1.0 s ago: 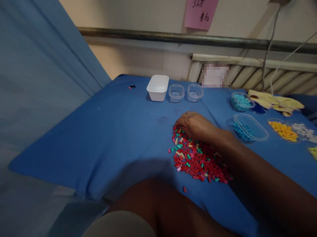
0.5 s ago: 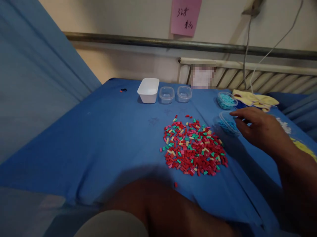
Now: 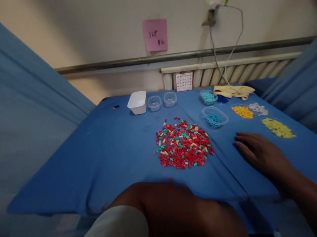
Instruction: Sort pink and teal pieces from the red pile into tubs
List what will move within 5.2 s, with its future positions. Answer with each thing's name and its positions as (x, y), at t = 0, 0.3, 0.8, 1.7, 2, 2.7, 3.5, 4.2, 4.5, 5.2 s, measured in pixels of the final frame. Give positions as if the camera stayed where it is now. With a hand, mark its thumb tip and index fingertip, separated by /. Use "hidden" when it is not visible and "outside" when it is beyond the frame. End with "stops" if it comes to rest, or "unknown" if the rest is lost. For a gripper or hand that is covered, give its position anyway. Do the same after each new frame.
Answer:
pile of mostly red small pieces: (183, 144) (183, 144) (189, 141) (183, 135) (177, 138) (177, 141) (179, 138) (176, 132) (180, 131) (182, 131)
left hand: outside outside (187, 180)/(189, 156) (189, 143)/(191, 133) (167, 139)/(165, 128) (198, 126)/(191, 119) (167, 145)/(160, 133) (218, 143)/(212, 134) (199, 140)/(196, 139) (193, 143)/(191, 129)
right hand: (237, 147)/(234, 141) (236, 144)/(231, 141) (236, 143)/(231, 140) (237, 143)/(230, 141) (237, 143)/(231, 141) (238, 142)/(232, 141) (237, 143)/(231, 140) (237, 142)/(231, 139) stops

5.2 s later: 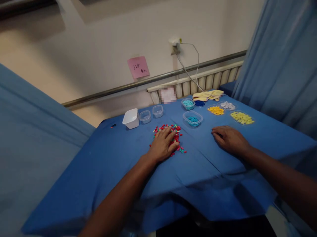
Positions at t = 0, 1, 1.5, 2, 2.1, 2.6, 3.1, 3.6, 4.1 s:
pile of mostly red small pieces: (169, 136) (168, 143) (170, 144) (170, 144) (170, 144) (172, 139) (172, 143) (169, 140) (171, 144)
clear tub of blue pieces: (193, 119) (177, 105) stops
empty clear plastic tub: (158, 111) (158, 111) (158, 111) (164, 115) (173, 116) (189, 118) stops
left hand: (178, 143)/(176, 132) (148, 124)/(156, 127) (147, 123)/(155, 126) (154, 127)/(157, 125) (158, 128)/(160, 126) (174, 141)/(174, 131) (165, 136)/(163, 129) (179, 144)/(177, 133) (167, 139)/(163, 131)
right hand: (214, 134)/(211, 134) (181, 109)/(180, 109) (167, 113)/(166, 109) (170, 119)/(168, 118) (180, 120)/(178, 119) (194, 122)/(190, 120) (189, 126)/(187, 122) (178, 140)/(175, 142) (180, 144)/(179, 146)

